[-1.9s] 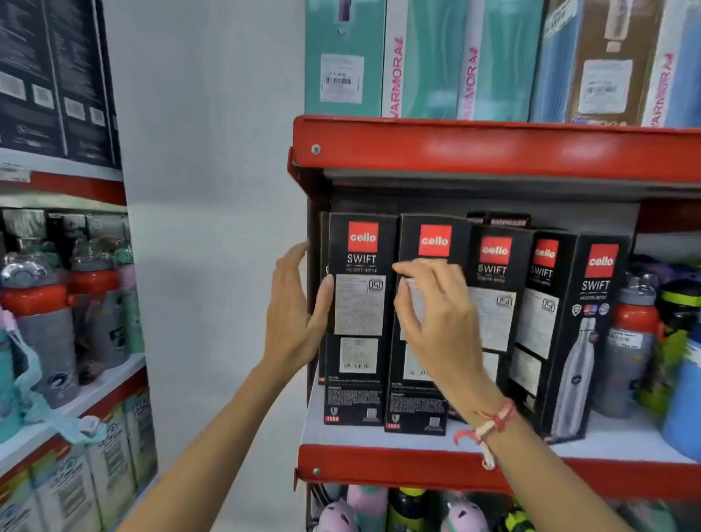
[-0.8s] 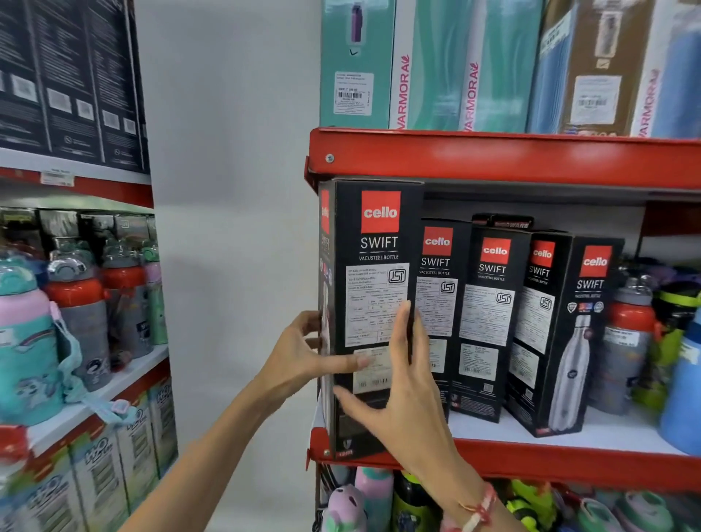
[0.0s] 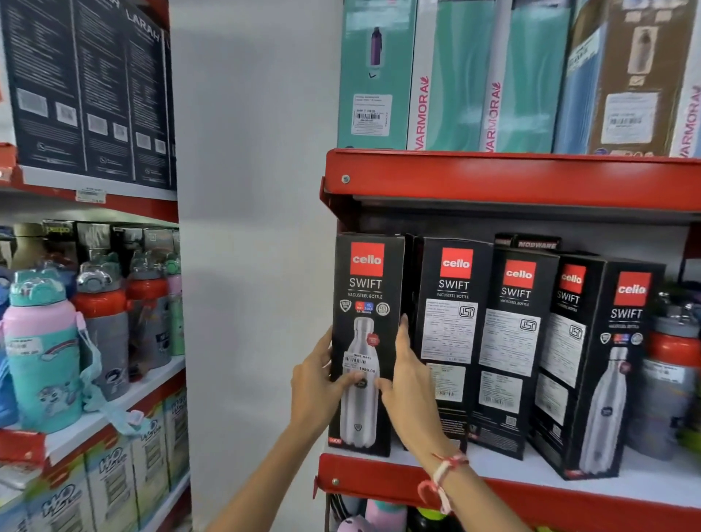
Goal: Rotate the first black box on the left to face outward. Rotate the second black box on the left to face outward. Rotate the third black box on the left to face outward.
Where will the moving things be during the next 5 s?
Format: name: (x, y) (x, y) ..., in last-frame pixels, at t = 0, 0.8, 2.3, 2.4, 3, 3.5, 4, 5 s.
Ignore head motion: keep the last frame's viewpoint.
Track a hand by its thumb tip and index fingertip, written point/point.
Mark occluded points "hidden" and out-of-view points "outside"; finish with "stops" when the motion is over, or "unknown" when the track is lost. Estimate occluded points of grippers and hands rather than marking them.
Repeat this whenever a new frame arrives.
black Cello Swift bottle box: (509, 350) (509, 350) (509, 350) (509, 350) (509, 350) (523, 349) (556, 347) (517, 351)
left hand: (362, 374)/(342, 323) (369, 372)/(346, 337) (454, 366)/(410, 332) (455, 370)/(411, 344) (424, 375)/(422, 375) (454, 378)/(440, 387) (527, 395)/(486, 351) (498, 393)/(472, 347)
right hand: (377, 379)/(403, 312) (408, 362)/(489, 328) (471, 355)/(491, 307) (474, 352)/(490, 310) (542, 391)/(539, 357) (483, 377)/(560, 354) (534, 397)/(619, 342) (538, 394)/(565, 336)

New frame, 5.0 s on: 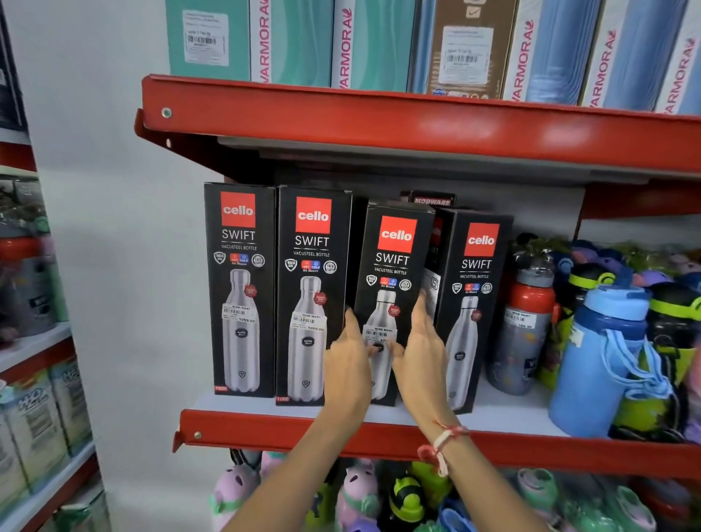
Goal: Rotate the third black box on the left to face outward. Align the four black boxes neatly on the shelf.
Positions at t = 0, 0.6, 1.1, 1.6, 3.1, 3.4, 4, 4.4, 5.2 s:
left hand: (364, 344)/(344, 301) (347, 363)/(345, 302) (353, 360)/(350, 304) (325, 339)/(328, 304) (159, 392)/(179, 350) (276, 402)/(270, 357) (277, 389)/(271, 348) (259, 403)/(270, 365) (378, 394)/(347, 354)
right hand: (398, 342)/(423, 287) (394, 336)/(415, 287) (399, 335)/(418, 292) (376, 325)/(399, 281) (257, 400)/(275, 357) (313, 396)/(333, 356) (326, 393)/(340, 350) (335, 416)/(338, 372) (405, 386)/(412, 349)

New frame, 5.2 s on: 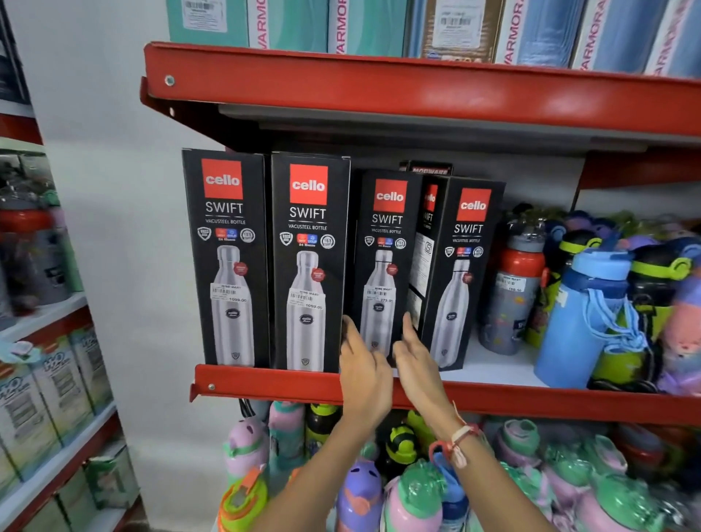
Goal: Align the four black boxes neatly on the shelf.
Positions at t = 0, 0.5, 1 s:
left hand: (374, 348)/(346, 314) (372, 371)/(349, 332) (446, 364)/(422, 323)
right hand: (399, 342)/(406, 309) (416, 367)/(414, 325) (468, 340)/(478, 300)

